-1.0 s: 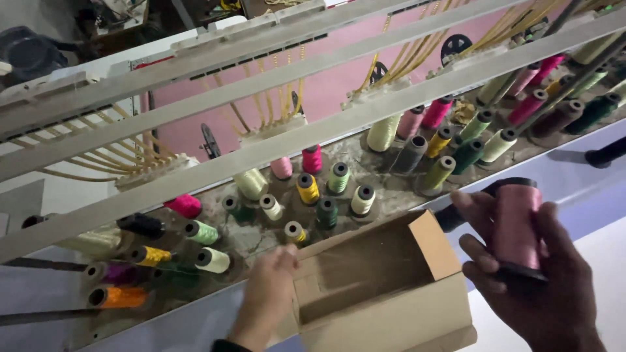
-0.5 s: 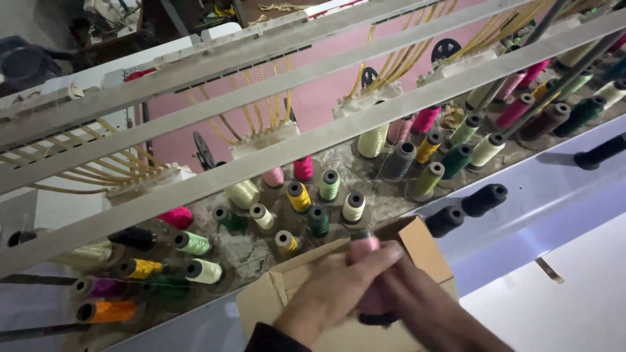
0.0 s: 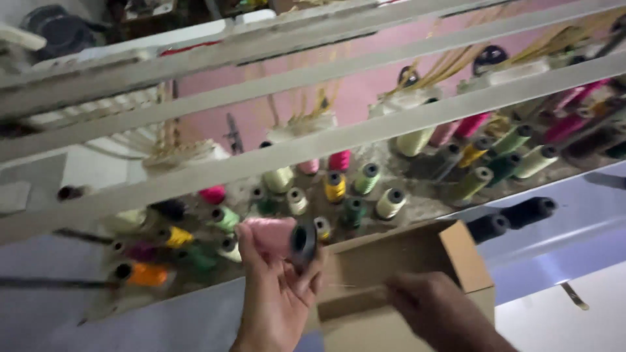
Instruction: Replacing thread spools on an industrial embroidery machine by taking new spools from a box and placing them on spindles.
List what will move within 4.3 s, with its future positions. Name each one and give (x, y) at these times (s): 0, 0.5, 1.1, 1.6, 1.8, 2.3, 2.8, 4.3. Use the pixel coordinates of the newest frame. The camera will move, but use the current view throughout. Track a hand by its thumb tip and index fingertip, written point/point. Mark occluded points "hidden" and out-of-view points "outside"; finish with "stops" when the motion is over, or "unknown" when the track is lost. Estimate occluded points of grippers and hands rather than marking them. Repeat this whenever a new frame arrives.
light pink thread spool: (277, 240) (132, 333) outside (120, 236) (130, 228) (152, 208) stops
black thread spool: (170, 208) (170, 208) (168, 263) (166, 329) (209, 333) outside (204, 334) (83, 291)
left hand: (238, 233)/(313, 237) (103, 317)/(135, 327) outside/(63, 332) (120, 243)/(117, 233) (148, 230)/(148, 228) (132, 264)/(149, 277) outside (6, 277)/(47, 268)
right hand: (383, 295)/(397, 306) (354, 302)/(357, 303) (174, 209)/(170, 203) (172, 329)/(208, 293) (234, 320)/(232, 304) outside outside/(202, 326) (111, 283)/(125, 261)

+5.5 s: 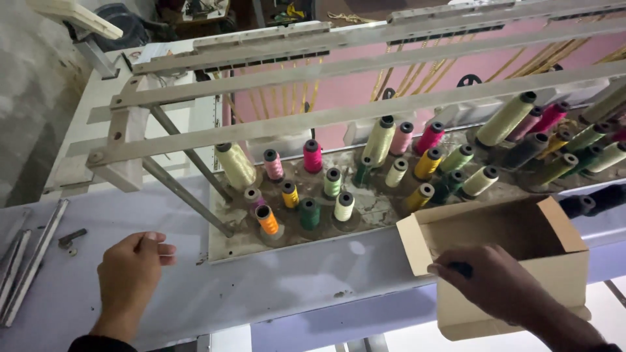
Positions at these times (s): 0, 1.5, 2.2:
black thread spool: (461, 270) hidden (359, 264)
left hand: (147, 236)/(167, 245) (316, 211)/(304, 208) (331, 301)/(302, 257)
right hand: (433, 271)/(437, 275) (384, 322)/(401, 329) (352, 270)/(356, 255)

